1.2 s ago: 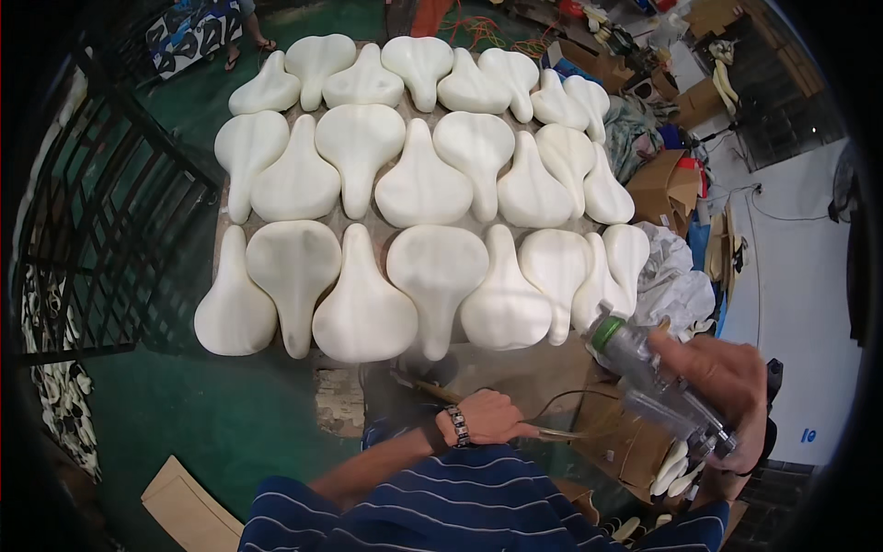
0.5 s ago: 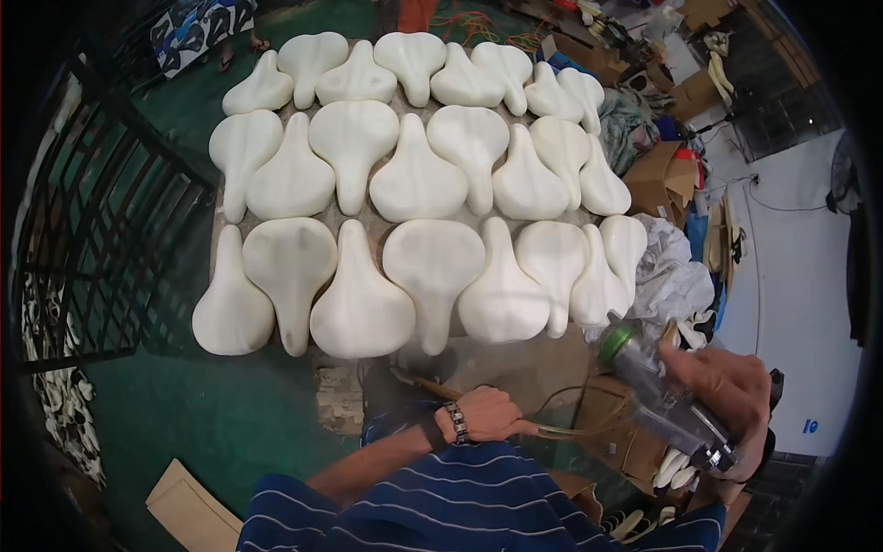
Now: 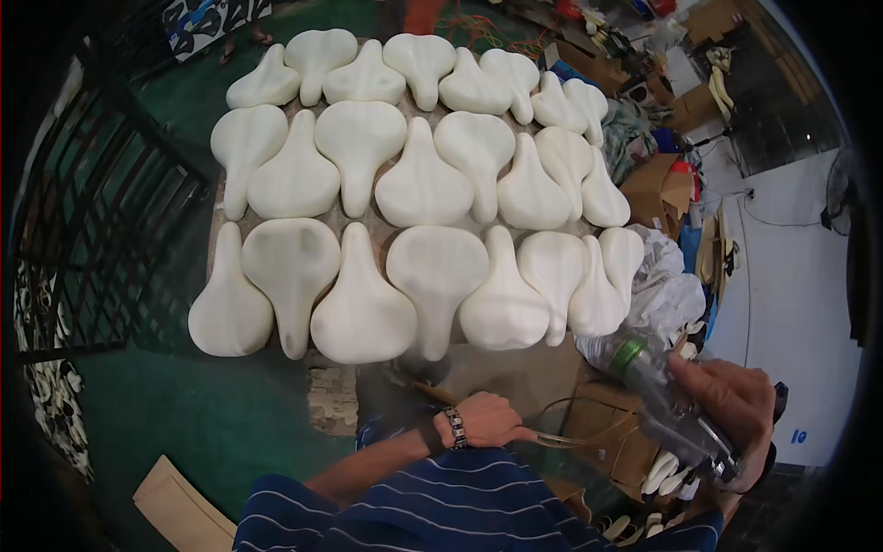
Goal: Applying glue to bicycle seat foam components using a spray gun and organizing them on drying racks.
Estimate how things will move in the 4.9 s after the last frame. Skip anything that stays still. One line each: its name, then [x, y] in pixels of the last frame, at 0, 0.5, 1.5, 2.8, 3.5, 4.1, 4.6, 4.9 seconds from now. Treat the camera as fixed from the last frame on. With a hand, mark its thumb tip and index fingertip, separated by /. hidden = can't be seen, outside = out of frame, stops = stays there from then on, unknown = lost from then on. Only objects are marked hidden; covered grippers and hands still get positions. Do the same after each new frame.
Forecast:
metal spray gun with green nozzle ring: [668, 403] [593, 429] [543, 298] [404, 255] [440, 400] [328, 442] [252, 456] [248, 461]
yellowish spray gun hoses: [555, 440] [553, 435] [543, 415] [525, 420] [513, 444] [464, 476] [438, 482] [437, 481]
left hand: [533, 438]/[497, 433] [531, 430]/[500, 427] [518, 417]/[490, 413] [502, 424]/[467, 423] [485, 447]/[459, 444] [436, 475]/[408, 464] [411, 476]/[384, 462] [409, 474]/[383, 459]
right hand: [656, 416]/[680, 348] [612, 439]/[592, 366] [565, 339]/[539, 212] [423, 293]/[381, 155] [468, 454]/[414, 298] [356, 480]/[302, 343] [274, 477]/[235, 354] [262, 491]/[241, 371]

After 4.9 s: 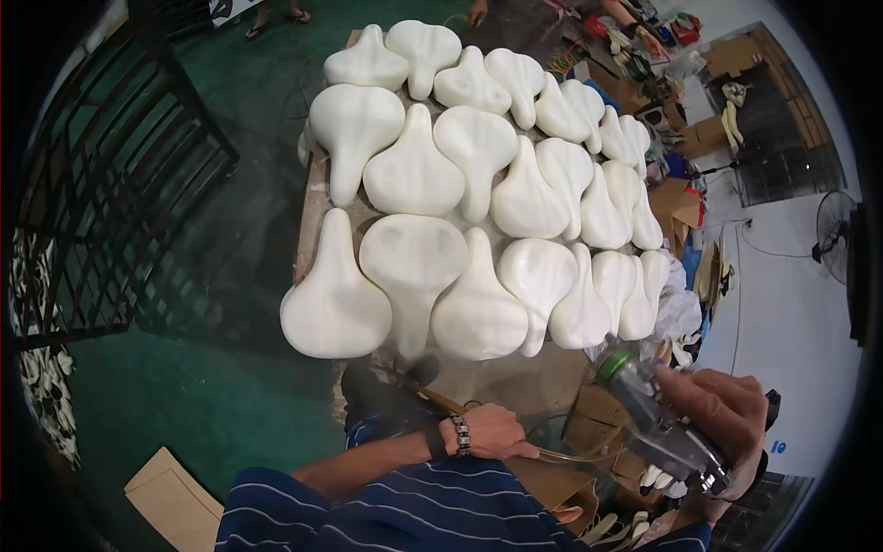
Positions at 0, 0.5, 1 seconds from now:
metal spray gun with green nozzle ring: [657, 417] [593, 478] [543, 473]
yellowish spray gun hoses: [556, 455] [556, 445] [537, 439]
left hand: [536, 453]/[499, 446] [533, 439]/[508, 433] [520, 435]/[509, 427]
right hand: [642, 442]/[668, 359] [588, 473]/[600, 407] [555, 486]/[544, 401]

